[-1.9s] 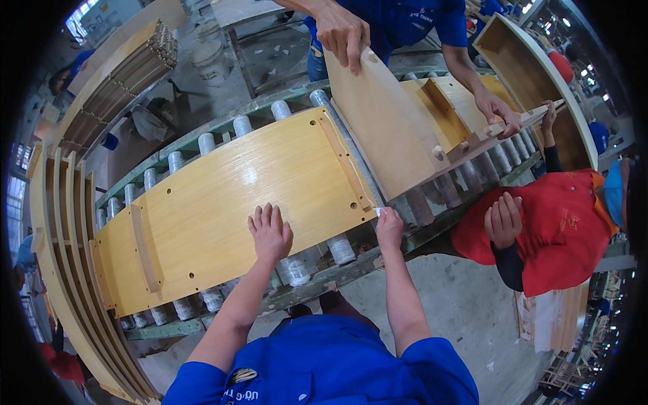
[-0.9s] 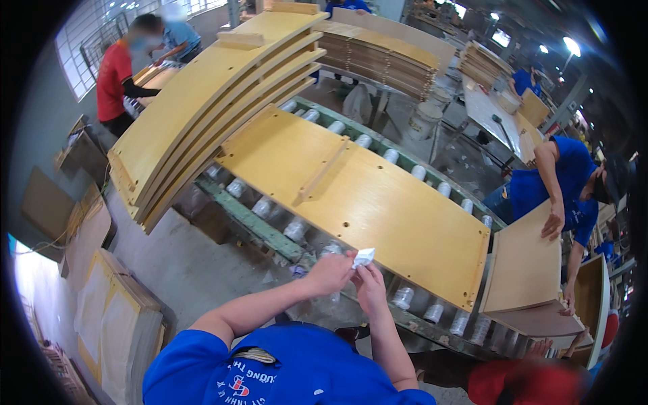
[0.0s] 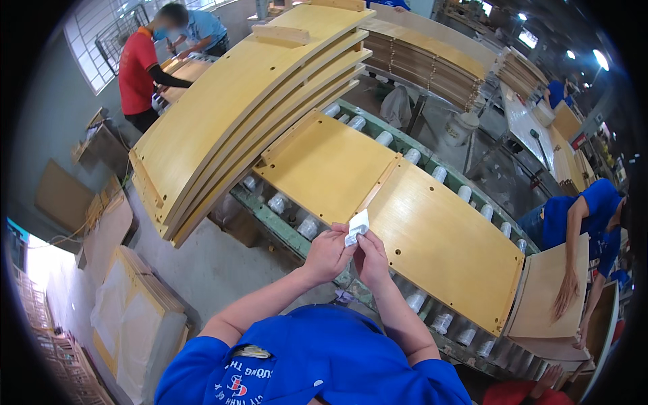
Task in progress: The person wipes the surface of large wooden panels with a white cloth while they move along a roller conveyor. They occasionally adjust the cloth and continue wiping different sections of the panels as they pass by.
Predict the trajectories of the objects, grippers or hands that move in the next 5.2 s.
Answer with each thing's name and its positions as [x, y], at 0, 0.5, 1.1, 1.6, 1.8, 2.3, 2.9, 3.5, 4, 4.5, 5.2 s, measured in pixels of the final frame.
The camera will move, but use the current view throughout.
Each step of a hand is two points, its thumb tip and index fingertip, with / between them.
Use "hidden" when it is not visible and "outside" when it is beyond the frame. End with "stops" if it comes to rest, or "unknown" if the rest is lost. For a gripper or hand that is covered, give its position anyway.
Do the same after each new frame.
small white plastic glue bag: [357, 227] [381, 221] [349, 224] [342, 204] [355, 201] [408, 189] [399, 175] [397, 170] [378, 197] [357, 225] [402, 213]
left hand: [354, 245]/[354, 241] [371, 236]/[374, 232] [337, 224]/[345, 235] [335, 204]/[345, 212] [353, 206]/[358, 222] [342, 189]/[343, 179] [337, 193]/[340, 181] [335, 194]/[340, 181] [338, 191]/[342, 179] [339, 190]/[343, 178] [333, 201]/[340, 188]
right hand: [359, 235]/[346, 227] [383, 223]/[372, 216] [346, 226]/[335, 212] [335, 212]/[342, 196] [354, 207]/[359, 197] [410, 194]/[410, 191] [401, 173]/[402, 171] [398, 173]/[400, 170] [378, 203]/[380, 198] [359, 231]/[361, 227] [409, 207]/[409, 203]

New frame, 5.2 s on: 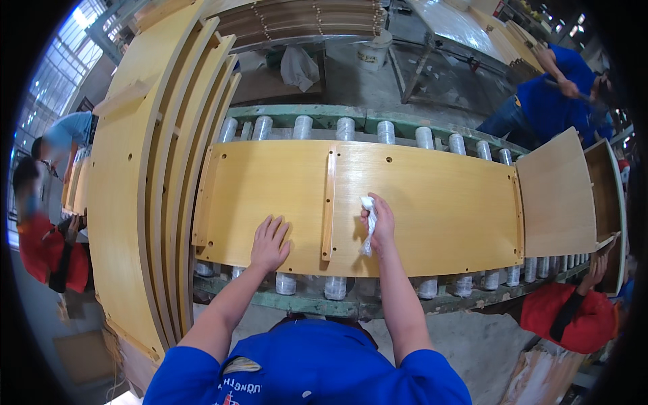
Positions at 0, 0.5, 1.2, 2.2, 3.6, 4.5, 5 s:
small white plastic glue bag: [369, 213] [348, 172] [343, 160] [342, 219] [369, 240] [208, 237] hidden
left hand: [289, 243]/[287, 224] [286, 244]/[284, 225] [287, 244]/[285, 225] [288, 242]/[285, 224] [297, 242]/[293, 224] [298, 253]/[298, 236] [302, 252]/[301, 236]
right hand: [373, 202]/[369, 195] [350, 163]/[349, 157] [346, 152]/[345, 154] [347, 213]/[346, 214] [369, 240]/[364, 234] [203, 231]/[207, 229] [210, 208]/[209, 208]

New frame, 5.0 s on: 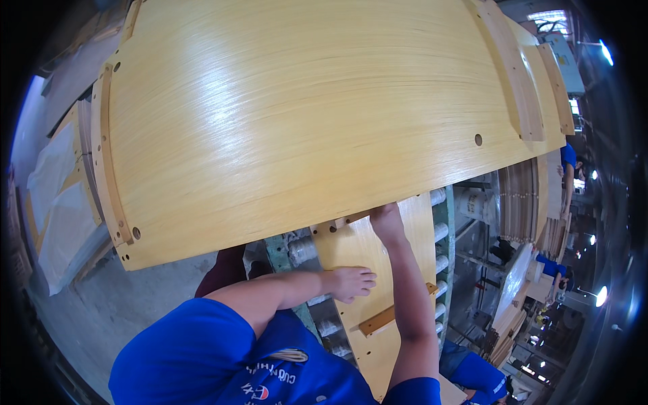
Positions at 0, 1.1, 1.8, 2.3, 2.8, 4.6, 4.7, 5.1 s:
right hand: [375, 201]/[372, 196] [425, 176]/[436, 159] [430, 170]/[442, 154] [432, 170]/[442, 155] [421, 175]/[430, 160] [333, 224]/[334, 214] [333, 224]/[333, 214] [330, 223]/[331, 221]

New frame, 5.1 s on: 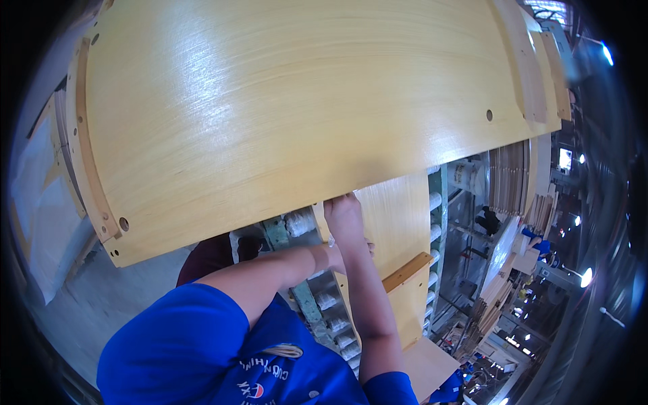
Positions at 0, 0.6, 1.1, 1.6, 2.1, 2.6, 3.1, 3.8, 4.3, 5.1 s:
small white plastic glue bag: hidden [319, 195] [318, 189] [323, 214] [326, 225] [338, 281] [342, 281] [303, 317] [273, 293] [274, 294]
left hand: [361, 267]/[368, 261] [237, 275]/[240, 268] [175, 242]/[173, 240] [175, 225]/[173, 224] [179, 228]/[176, 226] [204, 232]/[199, 227] [244, 252]/[238, 245] [298, 323]/[293, 320] [267, 307]/[259, 300] [266, 311]/[261, 303]
right hand: [330, 194]/[331, 191] [324, 197]/[326, 190] [319, 189]/[321, 186] [322, 207]/[325, 206] [325, 218]/[326, 218] [342, 278]/[342, 278] [343, 284]/[343, 286] [318, 319]/[328, 300] [283, 330]/[272, 315] [285, 329]/[276, 310]

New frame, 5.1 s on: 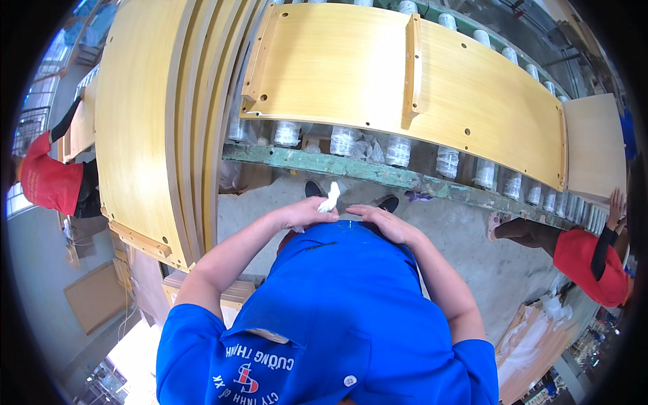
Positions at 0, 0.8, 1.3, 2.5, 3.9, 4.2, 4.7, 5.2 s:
small white plastic glue bag: [330, 198] [315, 173] [287, 169] [266, 168] [230, 186] [230, 176] [281, 163] [272, 155]
purple rag: [417, 196] [418, 197] [432, 214] [373, 228] [330, 209] [365, 212] [319, 159] [342, 182]
left hand: [337, 219]/[335, 218] [324, 190]/[323, 192] [291, 156]/[303, 156] [276, 166]/[286, 165] [239, 180]/[250, 178] [235, 168]/[247, 159] [294, 159]/[309, 148] [287, 149]/[303, 132]
right hand: [366, 218]/[350, 210] [413, 197]/[416, 197] [440, 229]/[436, 214] [383, 243]/[378, 239] [347, 224]/[349, 222] [372, 209]/[376, 212] [330, 135]/[323, 138] [344, 141]/[324, 146]

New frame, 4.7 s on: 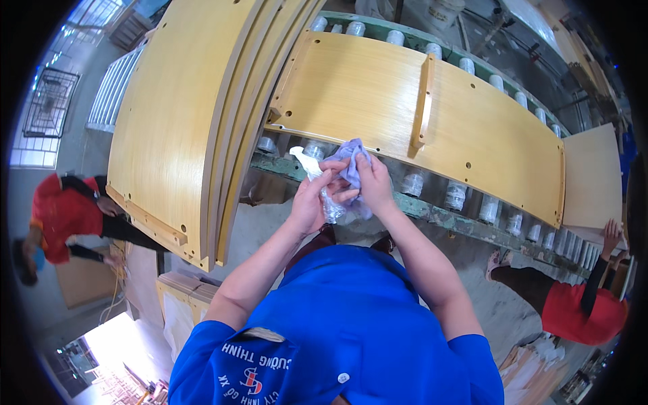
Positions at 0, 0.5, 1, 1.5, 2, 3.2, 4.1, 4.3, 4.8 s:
small white plastic glue bag: [314, 174] [309, 164] [323, 152] [316, 136] [305, 118] [409, 185] [420, 174] [425, 175] [414, 175]
purple rag: [351, 172] [363, 193] [354, 183] [378, 196] [396, 215] [441, 209] stops
left hand: [326, 171]/[339, 165] [324, 161]/[338, 149] [353, 144]/[355, 136] [336, 135]/[346, 140] [326, 119]/[330, 118] [401, 202]/[394, 194] [414, 186]/[412, 194] [416, 184]/[416, 190] [409, 188]/[409, 186]
right hand: [359, 157]/[350, 160] [370, 164]/[352, 166] [348, 174]/[345, 174] [379, 187]/[370, 182] [397, 213]/[390, 212] [409, 193]/[404, 189] [420, 186]/[410, 173] [424, 183]/[414, 172] [414, 184]/[403, 172]

